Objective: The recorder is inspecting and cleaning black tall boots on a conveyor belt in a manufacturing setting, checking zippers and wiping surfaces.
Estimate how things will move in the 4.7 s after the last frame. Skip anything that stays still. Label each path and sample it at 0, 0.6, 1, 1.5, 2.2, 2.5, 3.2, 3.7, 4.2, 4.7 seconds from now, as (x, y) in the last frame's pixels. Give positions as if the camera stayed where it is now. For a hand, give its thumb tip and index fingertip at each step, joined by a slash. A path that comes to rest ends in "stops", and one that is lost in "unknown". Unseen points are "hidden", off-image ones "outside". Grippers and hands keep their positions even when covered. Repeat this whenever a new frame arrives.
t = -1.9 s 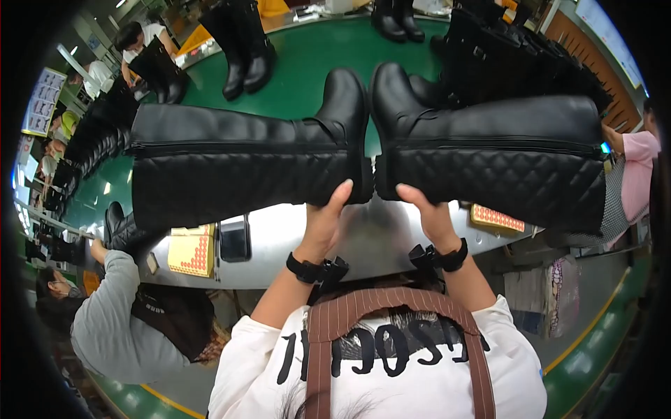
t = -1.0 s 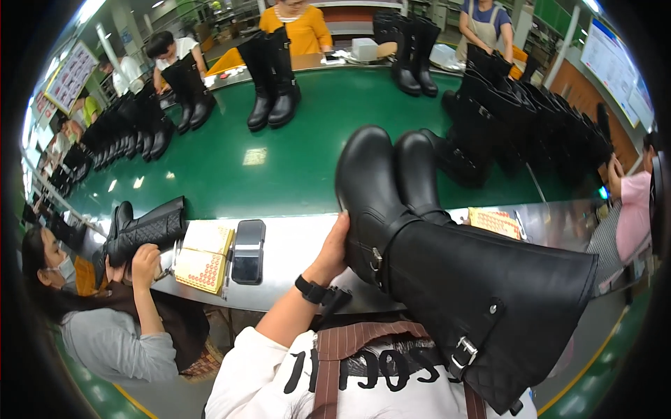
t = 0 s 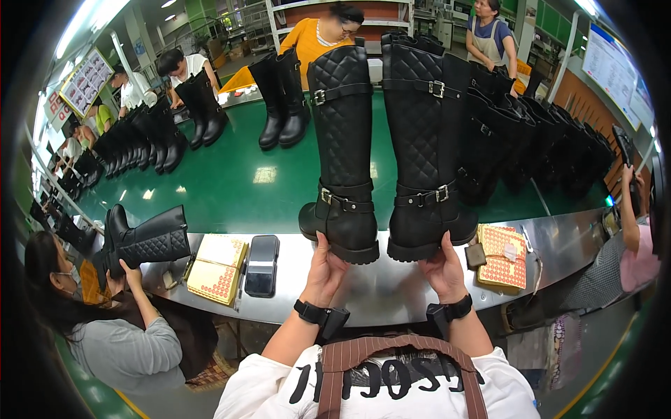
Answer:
tall black quilted boot: (344, 157) (350, 167) (348, 169) (347, 158) (365, 155) (409, 182) (454, 253) (448, 226) (373, 82) (358, 89)
tall black quilted boot: (421, 152) (424, 165) (422, 166) (423, 157) (432, 156) (466, 218) (506, 285) (503, 265) (364, 111) (336, 95)
left hand: (318, 233)/(335, 222) (320, 231)/(338, 221) (319, 229)/(331, 219) (321, 232)/(330, 221) (327, 231)/(361, 226) (346, 234)/(370, 225) (365, 232)/(380, 232) (358, 232)/(367, 219) (319, 223)/(320, 214) (324, 237)/(330, 231)
right hand: (448, 233)/(431, 227) (446, 229)/(429, 224) (446, 228)/(429, 223) (444, 233)/(426, 227) (438, 244)/(415, 233) (427, 273)/(431, 209) (466, 232)/(455, 222) (450, 228)/(439, 203) (355, 108)/(366, 107) (332, 131)/(341, 117)

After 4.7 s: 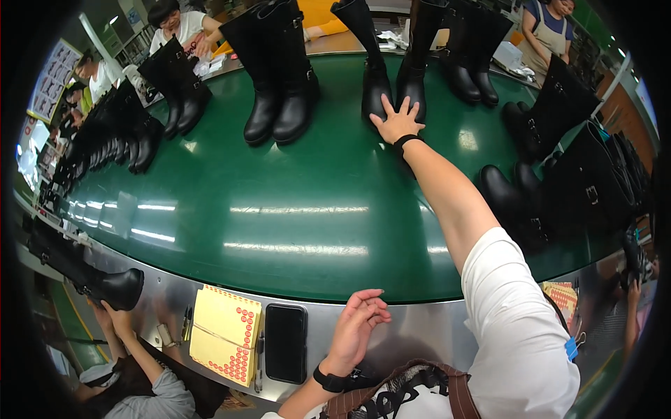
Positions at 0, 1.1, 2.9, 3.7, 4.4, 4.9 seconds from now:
tall black quilted boot: (415, 61) (595, 318) stops
tall black quilted boot: (374, 63) (536, 229) stops
tall black quilted boot: (550, 204) (551, 193) outside outside outside outside
tall black quilted boot: (535, 180) (592, 217) (586, 387) stops
left hand: (372, 307)/(379, 294) (374, 288)/(379, 278) unknown
right hand: (372, 117)/(384, 96) (599, 176)/(604, 170) (517, 394)/(530, 392) outside (442, 357)/(452, 330) (457, 347)/(456, 315)

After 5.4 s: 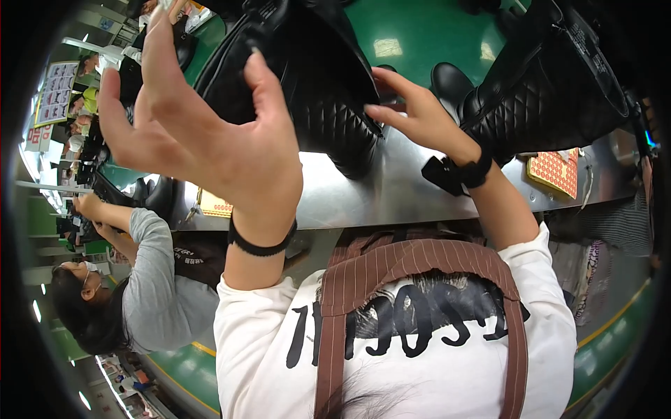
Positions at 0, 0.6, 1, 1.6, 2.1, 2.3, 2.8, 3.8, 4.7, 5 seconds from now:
tall black quilted boot: (315, 94) (302, 89) (303, 75) (282, 94) stops
tall black quilted boot: (540, 94) (540, 94) (540, 94) (544, 101) (549, 87) (541, 97) (523, 96) (538, 103) (546, 89) (520, 97)
left hand: (250, 68)/(173, 40) (370, 168)/(348, 149) (370, 167)/(346, 144) (417, 176)/(410, 168) (554, 64)/(534, 68) (534, 81)/(522, 86) (445, 155)/(428, 136) (463, 155)/(442, 125) (561, 83)/(557, 137) (376, 215)/(347, 212)
right hand: (373, 109)/(372, 81) (377, 141)/(383, 152) (351, 31)/(346, 76) (559, 135)/(590, 117) (561, 108)/(581, 76) (566, 82)/(578, 66) (588, 142)/(600, 116) unknown

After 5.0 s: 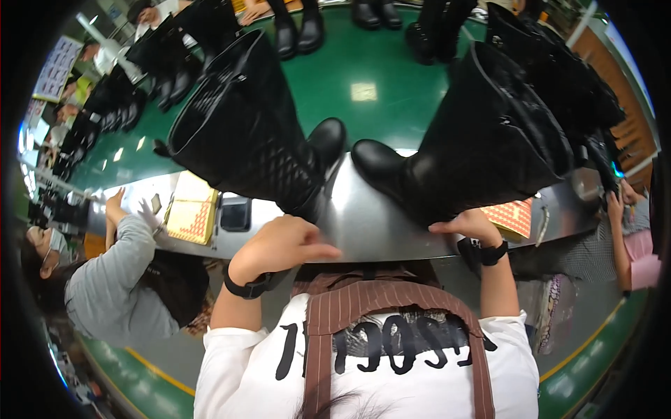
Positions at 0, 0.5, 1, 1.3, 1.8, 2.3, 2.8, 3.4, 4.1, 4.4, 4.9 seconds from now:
tall black quilted boot: (257, 136) (258, 143) (284, 139) (255, 118) (393, 176) (436, 170) (335, 65) (338, 69) (340, 91) (338, 70) (339, 75)
tall black quilted boot: (477, 147) (472, 164) (495, 165) (324, 179) (479, 239) (548, 183) (435, 76) (427, 71) (428, 93) (435, 76) (428, 75)
left hand: (334, 250)/(308, 246) (322, 174)/(323, 158) (344, 170)/(352, 152) (367, 178)/(363, 164) (366, 188)/(360, 141) (322, 150)/(355, 150) (301, 156)/(327, 143) (308, 157)/(328, 144) stops
right hand: (430, 228)/(434, 190) (423, 187)/(408, 176) (422, 181)/(408, 167) (414, 173)/(438, 131) (430, 132)/(398, 129) (442, 162)/(410, 157) (459, 168)/(432, 154) (455, 162)/(432, 153) (459, 161)/(434, 152) (452, 167)/(432, 155) (453, 163)/(431, 150)

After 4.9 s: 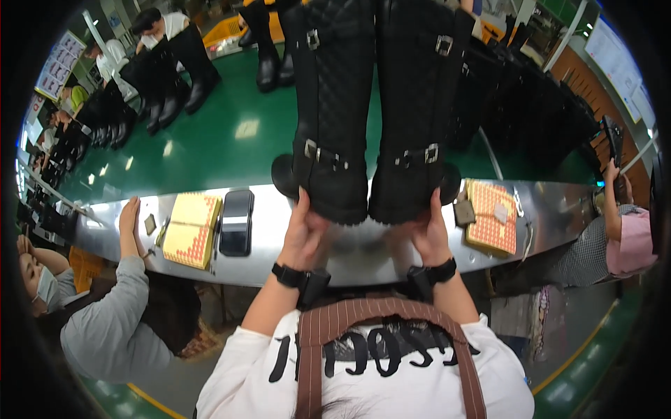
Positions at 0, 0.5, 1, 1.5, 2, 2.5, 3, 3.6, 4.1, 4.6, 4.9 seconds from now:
tall black quilted boot: (333, 110) (330, 128) (323, 105) (397, 145) (392, 142) (347, 17) (327, 48) (310, 39) stops
tall black quilted boot: (414, 110) (410, 127) (415, 106) (461, 166) (431, 170) (323, 42) (307, 56) (285, 39) stops
pair of tall black boots: (413, 45) (413, 45) (413, 45) (413, 45) (413, 45) (413, 45) (413, 45) (413, 45) (388, 48) (256, 44) (217, 89)
left hand: (300, 189)/(317, 176) (298, 187)/(318, 177) (305, 195)/(303, 181) (317, 188)/(348, 179) (353, 201)/(376, 195) (324, 197)/(341, 195) (330, 202)/(342, 202) (325, 202)/(338, 202) (329, 198)/(341, 198) stops
right hand: (437, 190)/(415, 179) (439, 186)/(417, 177) (434, 195)/(421, 188) (401, 219)/(422, 175) (402, 248)/(384, 199) (308, 75)/(334, 58) (315, 105)/(324, 80) (338, 43)/(344, 14) (401, 13)/(414, 9) outside (207, 63)/(209, 59)

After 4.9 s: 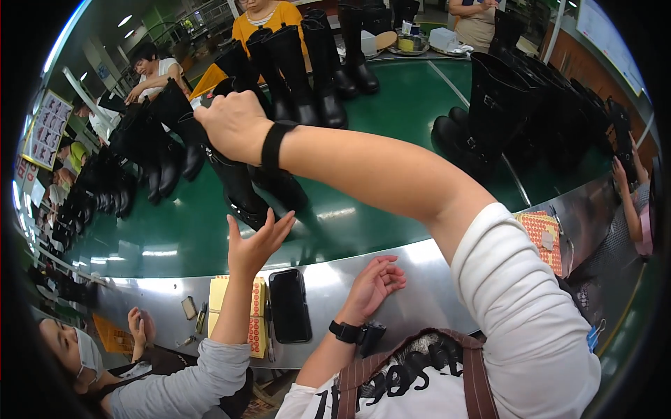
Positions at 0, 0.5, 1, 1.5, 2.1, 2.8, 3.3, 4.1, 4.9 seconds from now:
pair of tall black boots: (246, 178) (283, 412) stops
tall black quilted boot: (488, 124) (488, 124) (494, 136) (399, 224) (356, 233) (428, 280) (372, 238) (337, 239) (338, 242)
tall black quilted boot: (519, 110) (518, 119) (517, 130) (562, 257) (536, 216) (553, 221) stops
left hand: (384, 262)/(396, 259) (377, 259)/(390, 257) (417, 261)/(410, 246) (454, 276)/(445, 266) (398, 290)/(395, 278) (445, 364)/(453, 341) (407, 300)/(394, 325) (409, 305)/(395, 292) (404, 308)/(383, 294)
right hand: (216, 131)/(217, 123) (456, 99)/(463, 54) (496, 91)/(510, 77) (560, 308)/(619, 237) (500, 268)/(510, 253) (479, 301)/(488, 266) (448, 275)/(445, 259) (423, 284)/(423, 298) (569, 316)/(604, 290)

